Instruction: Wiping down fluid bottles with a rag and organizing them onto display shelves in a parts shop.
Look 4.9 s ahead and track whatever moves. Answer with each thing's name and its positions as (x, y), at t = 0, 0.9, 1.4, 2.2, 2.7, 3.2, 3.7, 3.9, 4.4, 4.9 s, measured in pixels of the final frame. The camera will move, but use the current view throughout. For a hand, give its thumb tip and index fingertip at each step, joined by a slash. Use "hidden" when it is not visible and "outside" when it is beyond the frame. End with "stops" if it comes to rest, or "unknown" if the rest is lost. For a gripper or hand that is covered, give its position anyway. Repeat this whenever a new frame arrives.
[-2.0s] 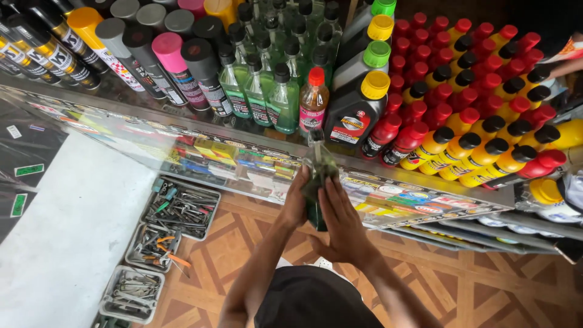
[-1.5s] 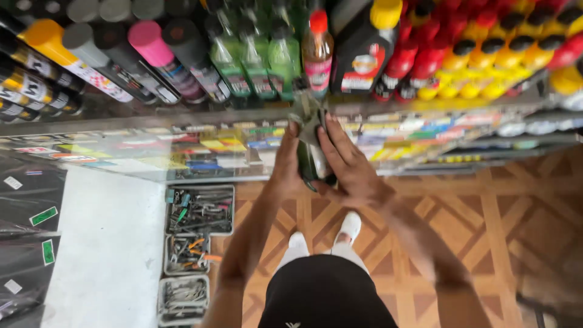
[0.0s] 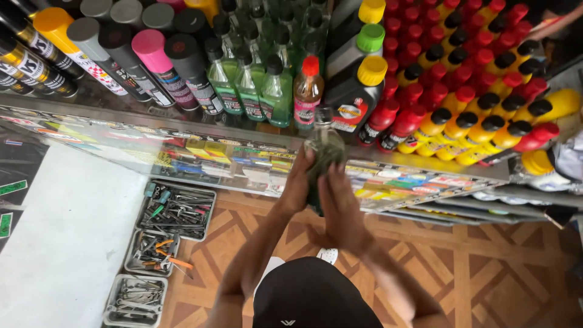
green fluid bottle with orange label: (322, 164) (315, 168) (304, 179) (306, 188) (320, 190) (301, 180) (307, 182) (298, 170) (318, 173) (322, 179)
dark gray rag: (325, 160) (330, 161) (314, 217) (321, 214) (340, 175) (316, 220) (321, 171) (314, 215) (336, 190) (319, 171)
left hand: (320, 142)/(310, 138) (323, 195)/(308, 138) (307, 181)/(306, 154) (318, 202)/(296, 166) (316, 194)/(311, 163) (290, 181)/(298, 157) (322, 214)/(314, 172) (315, 202)/(300, 164) (326, 183)/(309, 145) (324, 196)/(309, 156)
right hand: (302, 223)/(320, 175) (310, 202)/(332, 154) (286, 253)/(325, 184) (295, 227)/(332, 191) (306, 231)/(341, 179) (298, 260)/(317, 215) (305, 228)/(324, 176) (301, 254)/(323, 203) (312, 217)/(338, 187) (306, 217)/(320, 171)

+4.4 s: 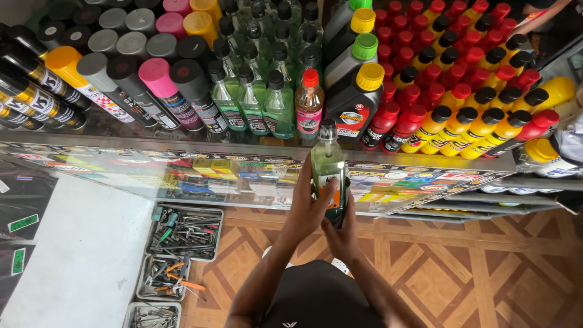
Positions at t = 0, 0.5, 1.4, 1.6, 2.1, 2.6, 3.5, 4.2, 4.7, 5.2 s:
green fluid bottle with orange label: (329, 173) (332, 179) (317, 181) (310, 179) (308, 178) (321, 183) (319, 170) (305, 174) (311, 178) (324, 192)
dark gray rag: (346, 190) (329, 170) (323, 187) (329, 209) (335, 199) (343, 187) (341, 195) (329, 214) (348, 201) (337, 168)
left hand: (337, 182)/(318, 147) (336, 195)/(319, 158) (315, 186)/(308, 161) (305, 182)/(298, 158) (323, 189)/(304, 163) (329, 189)/(312, 158) (327, 179)/(306, 147) (325, 185)/(307, 164) (328, 195)/(314, 157) (328, 216)/(308, 168)
right hand: (325, 218)/(348, 186) (321, 215)/(331, 171) (314, 238)/(329, 191) (316, 247)/(330, 202) (314, 236)/(336, 199) (317, 237)/(345, 196) (318, 219)/(350, 190) (319, 244)/(327, 197) (361, 223)/(352, 193) (318, 206)/(332, 161)

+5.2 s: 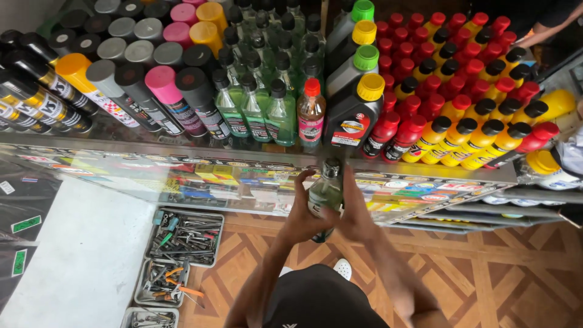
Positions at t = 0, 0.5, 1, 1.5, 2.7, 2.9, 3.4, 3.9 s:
green fluid bottle with orange label: (326, 197) (321, 211) (329, 214) (330, 180) (383, 173) (371, 159) outside outside
dark gray rag: (339, 173) (330, 194) (341, 183) (336, 225) (374, 223) (391, 195) (454, 47) hidden
left hand: (330, 220)/(310, 173) (332, 230)/(314, 184) (339, 234)/(324, 188) (347, 194)/(324, 154) (391, 185)/(380, 150) (386, 179)/(369, 130) (355, 3)/outside outside
right hand: (320, 210)/(334, 166) (326, 197)/(325, 189) (351, 208)/(349, 188) (337, 224)/(338, 199) (370, 192)/(362, 199) (388, 170)/(387, 180) (438, 13)/(443, 3) unknown

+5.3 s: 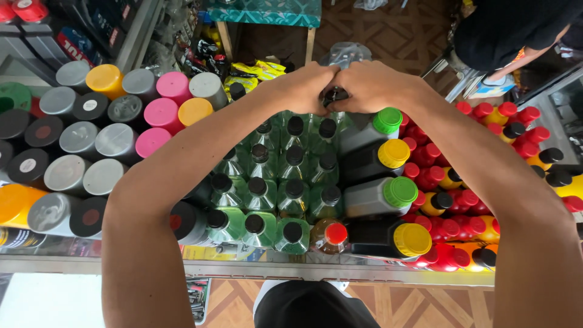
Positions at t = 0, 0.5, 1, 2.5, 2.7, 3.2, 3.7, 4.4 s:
green fluid bottle with orange label: (333, 102) (334, 102) (335, 120) (335, 120) (335, 120) (335, 120) (335, 120) hidden
green fluid bottle with dark label: (292, 236) (292, 236) (292, 236) (292, 236) (292, 236) (303, 281) (307, 312) (291, 272)
left hand: (324, 115)/(331, 86) (326, 116)/(330, 88) (311, 105)/(317, 78) outside outside outside outside/(305, 300) (285, 313)/(289, 282)
right hand: (340, 108)/(341, 96) (340, 109)/(331, 99) (342, 105)/(332, 80) (311, 245)/(296, 215) (299, 237)/(294, 213) (301, 287)/(300, 265) outside outside

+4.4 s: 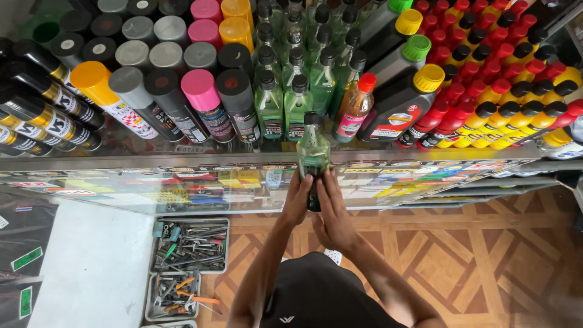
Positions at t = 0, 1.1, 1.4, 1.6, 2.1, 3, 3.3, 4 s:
green fluid bottle with dark label: (313, 159) (318, 168) (324, 173) (324, 175) (327, 178) (328, 177) (325, 173) (322, 170)
dark gray rag: (315, 185) (330, 189) (331, 201) (331, 201) (337, 202) (346, 185) (338, 188) (335, 183)
left hand: (314, 177)/(314, 161) (322, 193)/(319, 167) (328, 194)/(323, 172) (327, 195)/(323, 172) (334, 203)/(328, 177) (336, 203)/(316, 164) (324, 190)/(306, 155) (327, 194)/(311, 156)
right hand: (311, 211)/(319, 179) (314, 218)/(333, 178) (318, 222)/(342, 181) (318, 224)/(341, 182) (321, 222)/(349, 174) (324, 226)/(355, 166) (323, 233)/(350, 167) (311, 221)/(347, 159)

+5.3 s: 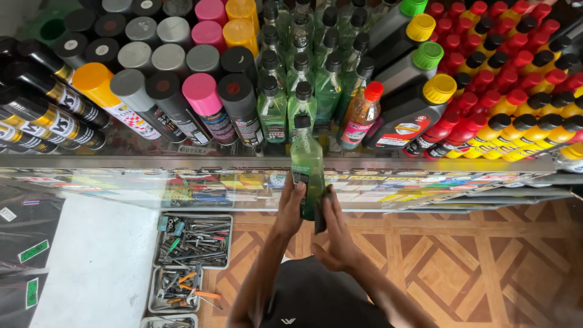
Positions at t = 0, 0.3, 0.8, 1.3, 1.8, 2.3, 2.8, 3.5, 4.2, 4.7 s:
green fluid bottle with dark label: (307, 168) (333, 184) (314, 175) (314, 171) (331, 184) (327, 183) (317, 178) (293, 176) (341, 176) (341, 173)
dark gray rag: (322, 211) (353, 177) (321, 220) (316, 207) (340, 169) (339, 200) (315, 227) (301, 222) (355, 203) (356, 204)
left hand: (302, 185)/(303, 167) (325, 200)/(322, 171) (310, 181)/(308, 167) (300, 180)/(313, 173) (338, 198)/(313, 160) (322, 193)/(305, 164) (300, 194)/(299, 159) (288, 192)/(282, 155) (341, 192)/(326, 153) (337, 184)/(321, 157)
right hand: (312, 240)/(323, 195) (331, 215)/(356, 160) (316, 253)/(321, 214) (310, 246)/(316, 200) (332, 207)/(349, 161) (322, 241)/(340, 196) (305, 264)/(317, 225) (288, 252)/(306, 216) (343, 223)/(355, 196) (342, 232)/(351, 202)

